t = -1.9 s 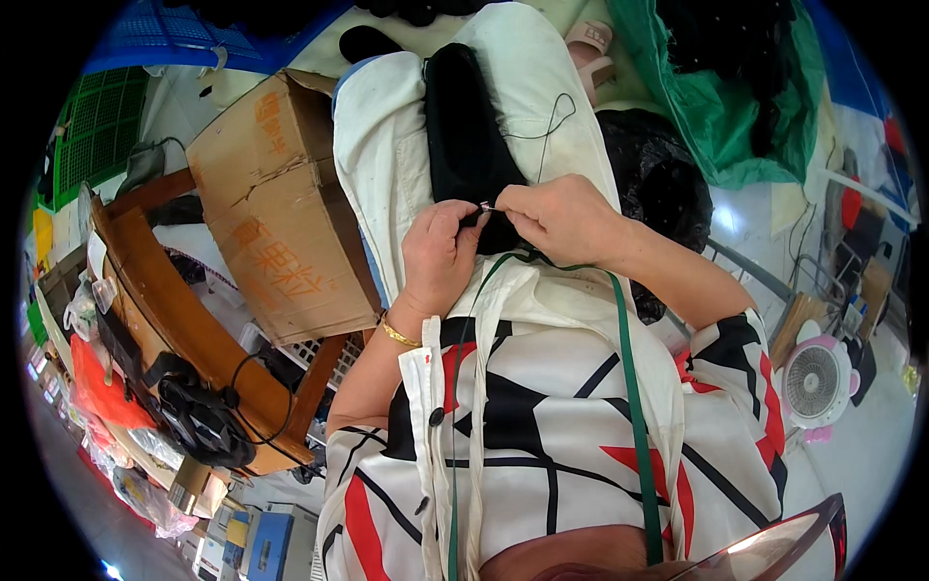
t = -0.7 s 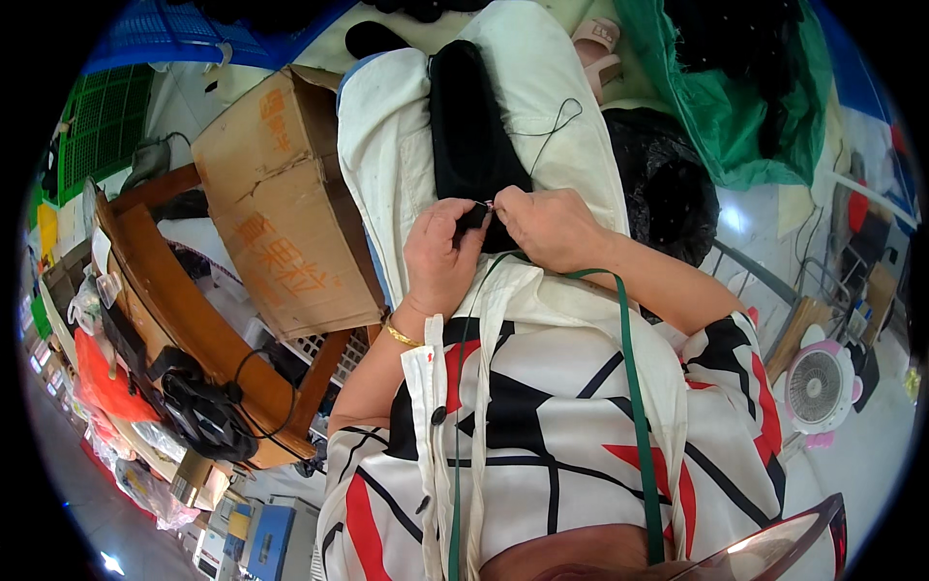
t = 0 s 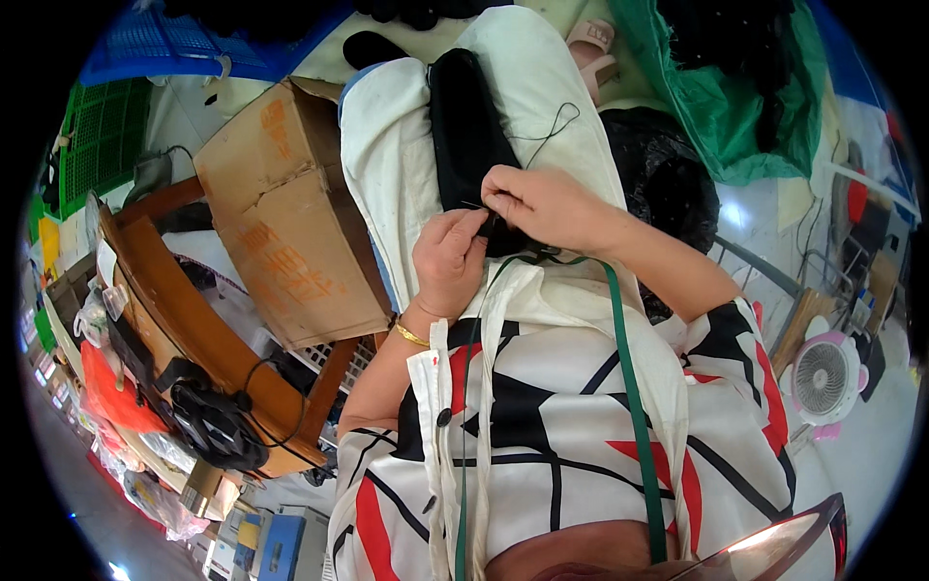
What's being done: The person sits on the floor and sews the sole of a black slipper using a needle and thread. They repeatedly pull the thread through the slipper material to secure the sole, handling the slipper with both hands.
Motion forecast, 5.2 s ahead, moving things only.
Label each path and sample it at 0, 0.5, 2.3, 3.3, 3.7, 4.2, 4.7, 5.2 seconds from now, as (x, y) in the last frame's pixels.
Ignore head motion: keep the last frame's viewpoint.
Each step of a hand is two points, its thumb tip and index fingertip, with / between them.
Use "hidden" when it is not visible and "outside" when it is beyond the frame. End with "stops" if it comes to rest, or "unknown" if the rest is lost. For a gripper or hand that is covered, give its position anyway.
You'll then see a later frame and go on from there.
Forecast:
black cloth slipper: (472, 145) (468, 123) (432, 111) (422, 171) (415, 174) (405, 171) (421, 171) (416, 181)
sewing needle with black thread: (480, 203) (424, 173) hidden (394, 109) (391, 112) (419, 128) (436, 118) (385, 124)
left hand: (477, 235)/(482, 215) (479, 232)/(482, 218) (384, 201)/(364, 188) (382, 153)/(365, 162) (386, 160)/(369, 160) (372, 161)/(359, 147) (392, 166)/(354, 144) (388, 161)/(358, 144)
right hand: (493, 201)/(496, 196) (432, 184)/(445, 180) unknown

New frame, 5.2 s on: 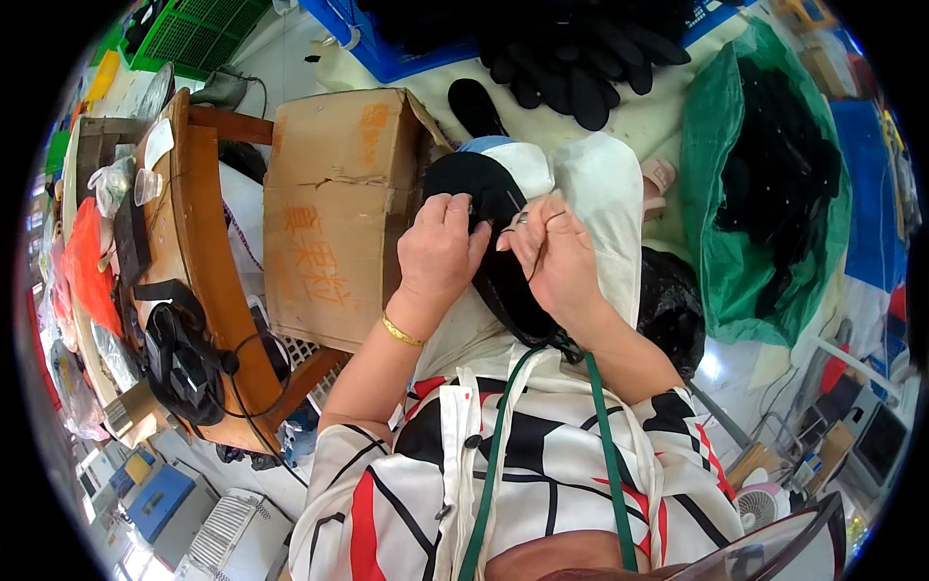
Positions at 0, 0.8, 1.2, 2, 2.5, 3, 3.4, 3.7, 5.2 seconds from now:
sewing needle with black thread: (514, 203) (636, 269) (497, 217) (479, 221) (474, 216) (475, 212) (473, 213) (473, 216) hidden
left hand: (480, 224)/(466, 198) (492, 202)/(456, 196) (470, 203)/(446, 198) (459, 205)/(456, 207) (457, 203)/(455, 208) (456, 202)/(454, 208) (455, 199)/(454, 209) (454, 201)/(453, 207) (468, 187)/(457, 200)
right hand: (556, 198)/(541, 239) (643, 279)/(640, 272) (519, 234)/(516, 234) (496, 232)/(489, 228) (489, 231)/(493, 226) (499, 235)/(499, 226) (494, 234)/(494, 223) (493, 237)/(494, 225) (689, 167)/(696, 183)

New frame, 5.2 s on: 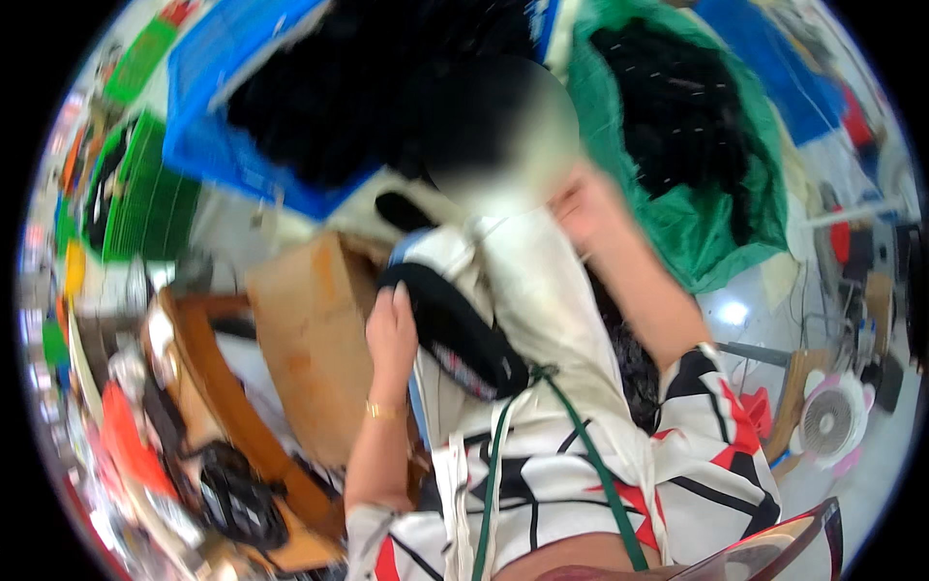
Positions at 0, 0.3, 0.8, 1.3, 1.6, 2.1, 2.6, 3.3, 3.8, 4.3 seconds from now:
black cloth slipper: (453, 331) (457, 329) (459, 325) (450, 351) (445, 342) (474, 394) (471, 373) (483, 373) (487, 379) (480, 366)
sewing needle with black thread: hidden (577, 189) (446, 244) (397, 264) (406, 265) hidden hidden hidden hidden (550, 349)
left hand: (404, 285)/(404, 298) (406, 285)/(404, 301) (420, 307)/(411, 289) (417, 304)/(400, 286) (411, 285)/(405, 258) (477, 341)/(480, 331) (461, 324)/(466, 312) (474, 321)/(472, 317) (476, 328)/(479, 310) (486, 328)/(483, 332)
right hand: (570, 171)/(583, 180) (595, 174)/(596, 164) (448, 256)/(453, 253) (401, 263)/(405, 291) (418, 264)/(417, 289) (510, 311)/(507, 335) (496, 304)/(494, 325) (499, 332)/(495, 347) (520, 342)/(520, 340) (551, 358)/(557, 353)

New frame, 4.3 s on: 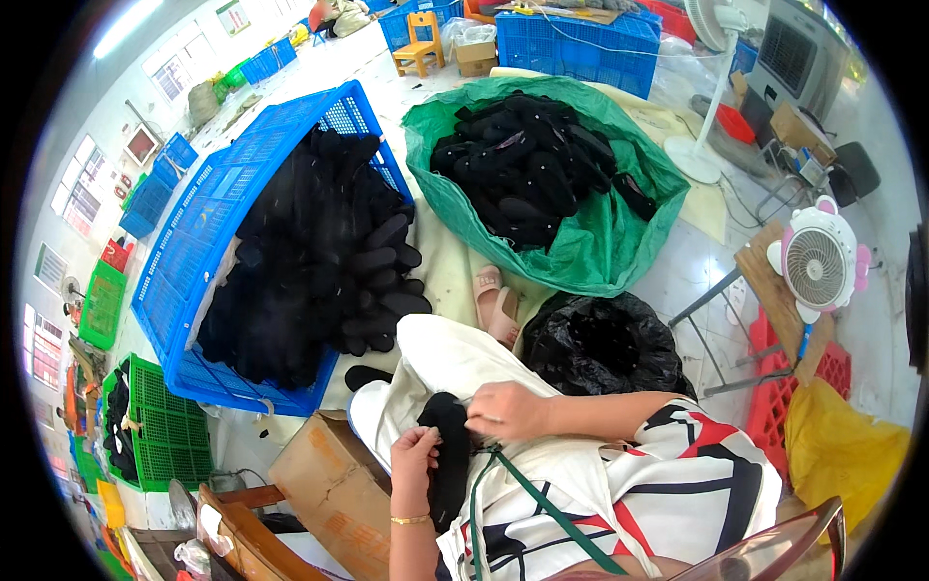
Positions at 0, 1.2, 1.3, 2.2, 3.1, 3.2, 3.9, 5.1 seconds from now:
sewing needle with black thread: (472, 417) (422, 431) (425, 420) (551, 296) (465, 410) (463, 421) (433, 430) (549, 278)
right hand: (476, 422)/(481, 416) (430, 427)/(431, 424) (431, 410)/(435, 413) (554, 286)/(557, 291) (474, 411)/(472, 402) (470, 425)/(474, 417) (444, 423)/(442, 420) (551, 266)/(555, 274)

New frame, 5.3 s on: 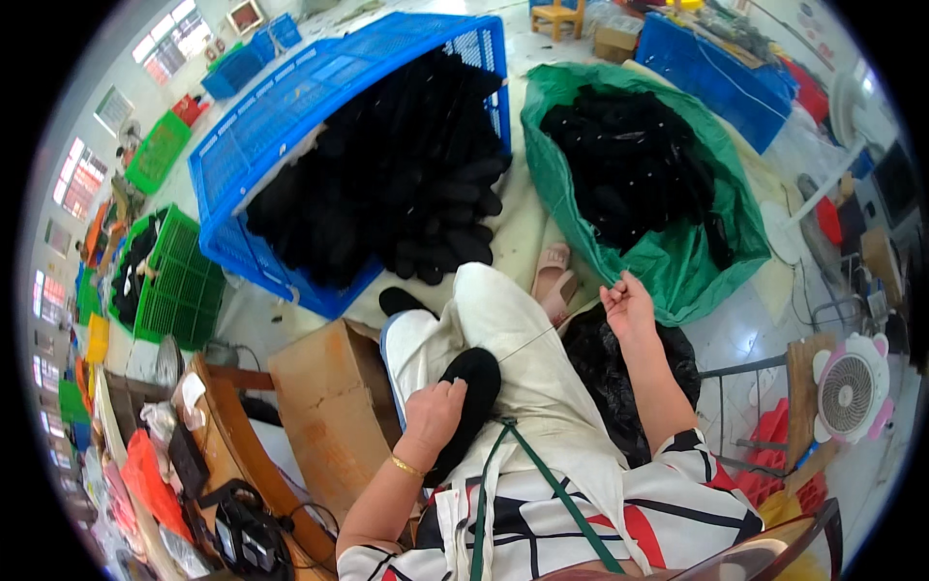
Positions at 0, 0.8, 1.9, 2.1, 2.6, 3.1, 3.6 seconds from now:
sewing needle with black thread: (623, 276) (630, 269) (640, 256) (664, 244) (528, 331) hidden hidden
small metal thread snips: (505, 421) (505, 421) (505, 421) (505, 421) (505, 421) (507, 418) (502, 378)
left hand: (463, 388)/(461, 389) (459, 383)/(460, 378) (462, 380)/(459, 379) (462, 382)/(463, 378) (461, 369)/(457, 370) (460, 363)/(458, 365) (461, 361)/(462, 364)
right hand: (630, 273)/(631, 280) (636, 264)/(635, 267) (643, 263)/(639, 265) (677, 244)/(674, 243) (538, 333)/(537, 331) (492, 403)/(514, 390) (504, 388)/(511, 381)

